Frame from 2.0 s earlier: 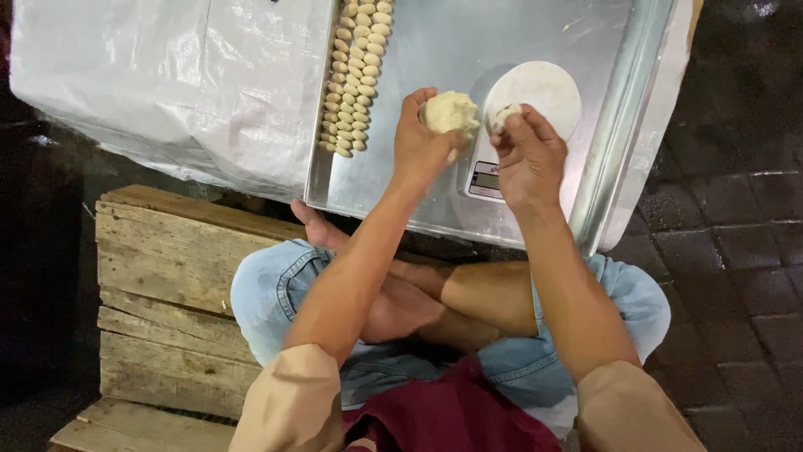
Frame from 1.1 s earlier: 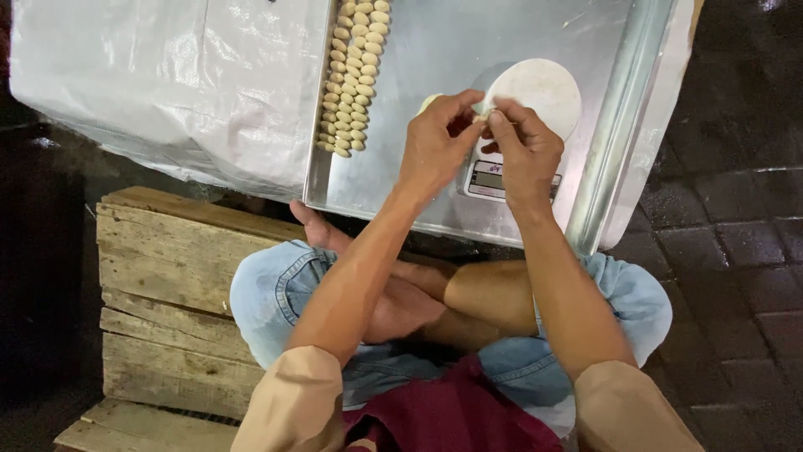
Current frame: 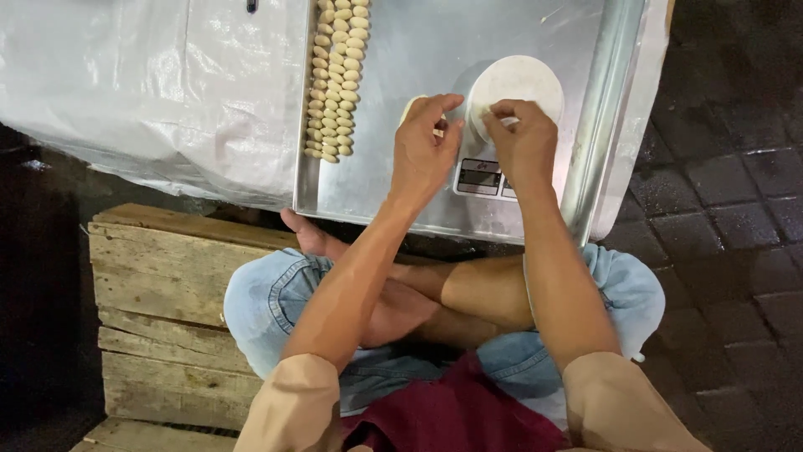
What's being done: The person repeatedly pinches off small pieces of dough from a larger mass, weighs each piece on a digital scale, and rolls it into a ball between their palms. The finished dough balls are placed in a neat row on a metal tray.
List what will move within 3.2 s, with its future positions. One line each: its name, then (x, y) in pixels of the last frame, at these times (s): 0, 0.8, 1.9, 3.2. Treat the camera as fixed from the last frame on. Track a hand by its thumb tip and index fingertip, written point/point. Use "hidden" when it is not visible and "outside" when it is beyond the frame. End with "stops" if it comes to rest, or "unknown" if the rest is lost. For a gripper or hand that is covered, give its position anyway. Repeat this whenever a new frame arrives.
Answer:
small dough piece: (487, 114) (471, 115) (474, 118) (466, 117)
left hand: (457, 121)/(459, 99) (460, 116)/(465, 104) (467, 122)/(468, 109) (454, 103)/(466, 118)
right hand: (487, 117)/(492, 111) (472, 114)/(475, 107) (480, 115)/(482, 114) (474, 120)/(479, 105)

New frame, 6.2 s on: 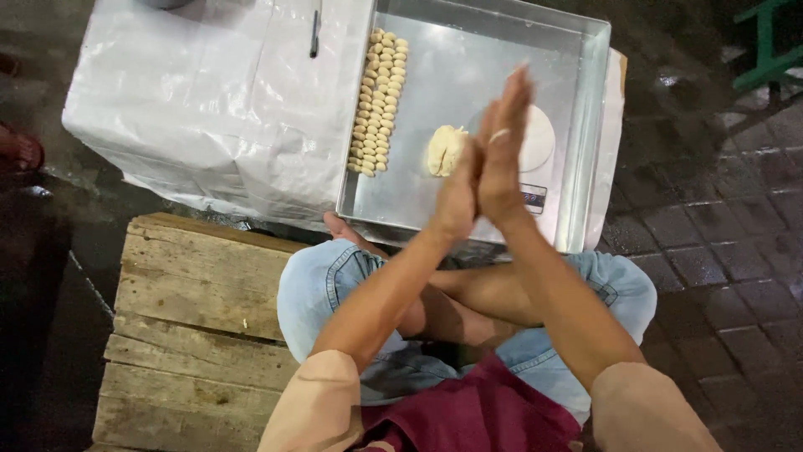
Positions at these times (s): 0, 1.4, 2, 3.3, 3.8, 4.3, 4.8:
small dough piece: hidden hidden hidden hidden (457, 169) (460, 174) (517, 161)
left hand: (464, 135)/(492, 127) (370, 163)/(384, 162) (367, 174)/(371, 155) (432, 170)/(447, 133) (435, 165)/(443, 132) (438, 169)/(445, 134) (450, 163)/(447, 107)
right hand: (482, 142)/(501, 88) (548, 192)/(553, 180) (541, 193)/(553, 178) (461, 157)/(460, 163) (457, 170)/(456, 168) (458, 179)/(459, 168) (517, 169)/(519, 156)

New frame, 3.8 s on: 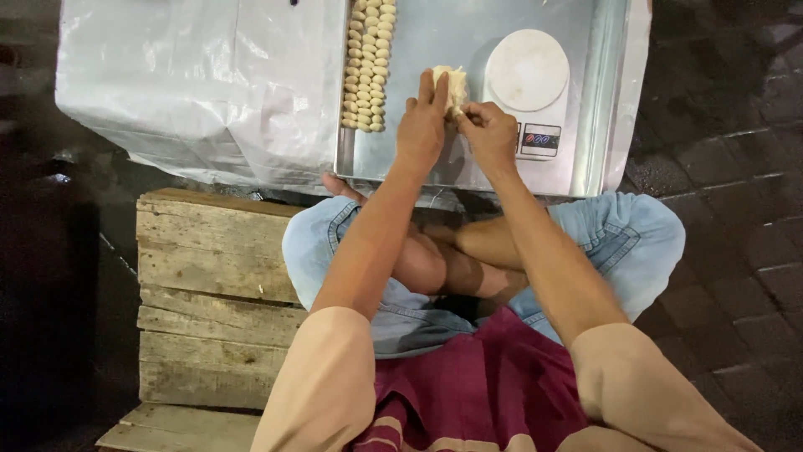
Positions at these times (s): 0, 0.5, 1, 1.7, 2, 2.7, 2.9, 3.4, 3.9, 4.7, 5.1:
small dough piece: (459, 116) (463, 121) (525, 100) (533, 73) (527, 83) (494, 77) (495, 78) (504, 68) (499, 93) (493, 57) hidden
left hand: (437, 114)/(443, 76) (441, 118)/(445, 78) (453, 109)/(443, 45) (461, 86)/(450, 45) (483, 80)/(476, 55) (488, 70)/(481, 64) (488, 73)/(489, 75) (495, 67)/(498, 56) (475, 59)/(482, 53) (487, 50)/(483, 36) (468, 54)/(482, 46)
right hand: (459, 116)/(458, 114) (461, 127)/(462, 114) (525, 108)/(528, 94) (544, 76)/(544, 69) (522, 86)/(527, 80) (497, 85)/(501, 70) (496, 83)/(503, 64) (499, 77)/(503, 70) (500, 91)/(501, 87) (497, 82)/(495, 56) (484, 85)/(481, 60)

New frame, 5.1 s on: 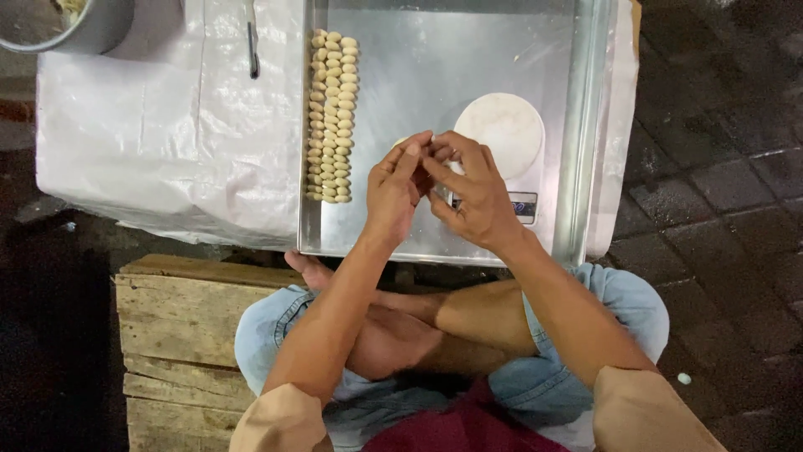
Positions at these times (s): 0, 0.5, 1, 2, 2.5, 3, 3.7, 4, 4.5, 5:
small dough piece: hidden hidden hidden hidden hidden hidden hidden (441, 203) (417, 174) (438, 154)
left hand: (414, 146)/(430, 133) (459, 197)/(482, 193) (425, 172)/(451, 177) (448, 189)/(471, 179) (455, 172)/(467, 155) (445, 189)/(464, 188) (431, 173)/(470, 164) (411, 157)/(465, 155) (384, 140)/(436, 124) (442, 157)/(443, 145)
right hand: (429, 183)/(422, 159) (470, 184)/(458, 127) (431, 247)/(441, 160) (470, 184)/(471, 135) (452, 190)/(486, 133) (452, 184)/(491, 138) (466, 209)/(464, 127) (471, 160)/(463, 134) (424, 177)/(422, 166) (445, 160)/(449, 156)

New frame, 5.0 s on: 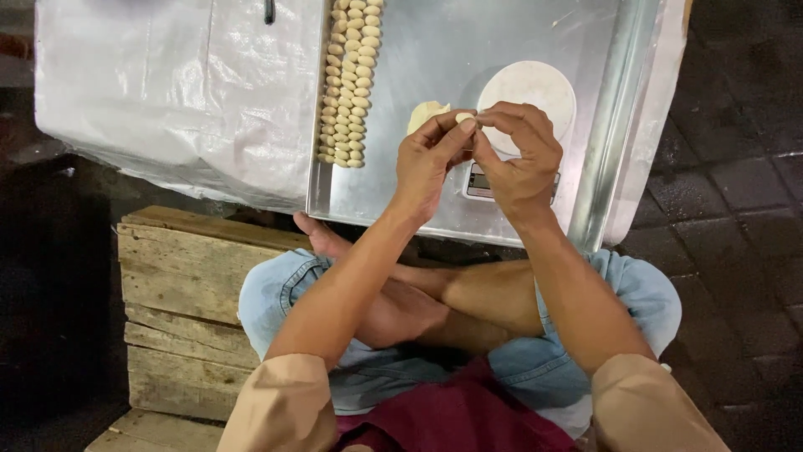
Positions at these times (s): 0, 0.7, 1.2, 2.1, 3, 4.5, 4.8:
small dough piece: (465, 119) (406, 88) (426, 98) hidden hidden hidden hidden
left hand: (470, 123)/(471, 110) (409, 94)/(400, 74) (427, 101)/(417, 83) (456, 114)/(455, 89) (463, 156)/(495, 121) (461, 145)/(489, 132) (463, 142)/(509, 145)
right hand: (473, 126)/(478, 122) (454, 141)/(448, 131) (443, 146)/(451, 141) (455, 132)/(455, 120) (468, 217)/(485, 113) (492, 168)/(506, 92) (498, 158)/(520, 80)

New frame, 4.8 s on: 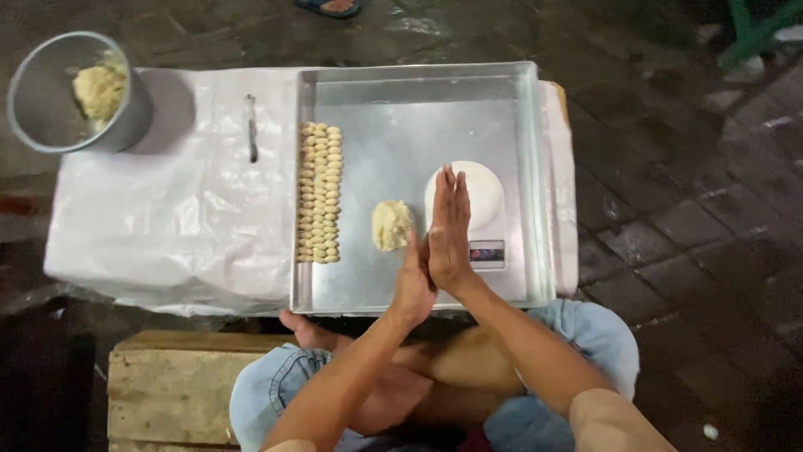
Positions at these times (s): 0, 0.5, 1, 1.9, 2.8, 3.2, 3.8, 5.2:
left hand: (411, 228)/(450, 225) (433, 243)/(435, 232) (398, 249)/(389, 234) (397, 243)/(388, 227) (328, 113)/(331, 120) (317, 130)/(326, 117) (380, 269)/(360, 229) (393, 244)/(385, 190)
right hand: (434, 236)/(439, 179) (528, 234)/(557, 206) (607, 266)/(624, 248) (561, 268)/(562, 261) (542, 261)/(539, 254) (539, 262)/(537, 256) (437, 257)/(442, 246) (468, 214)/(463, 207)

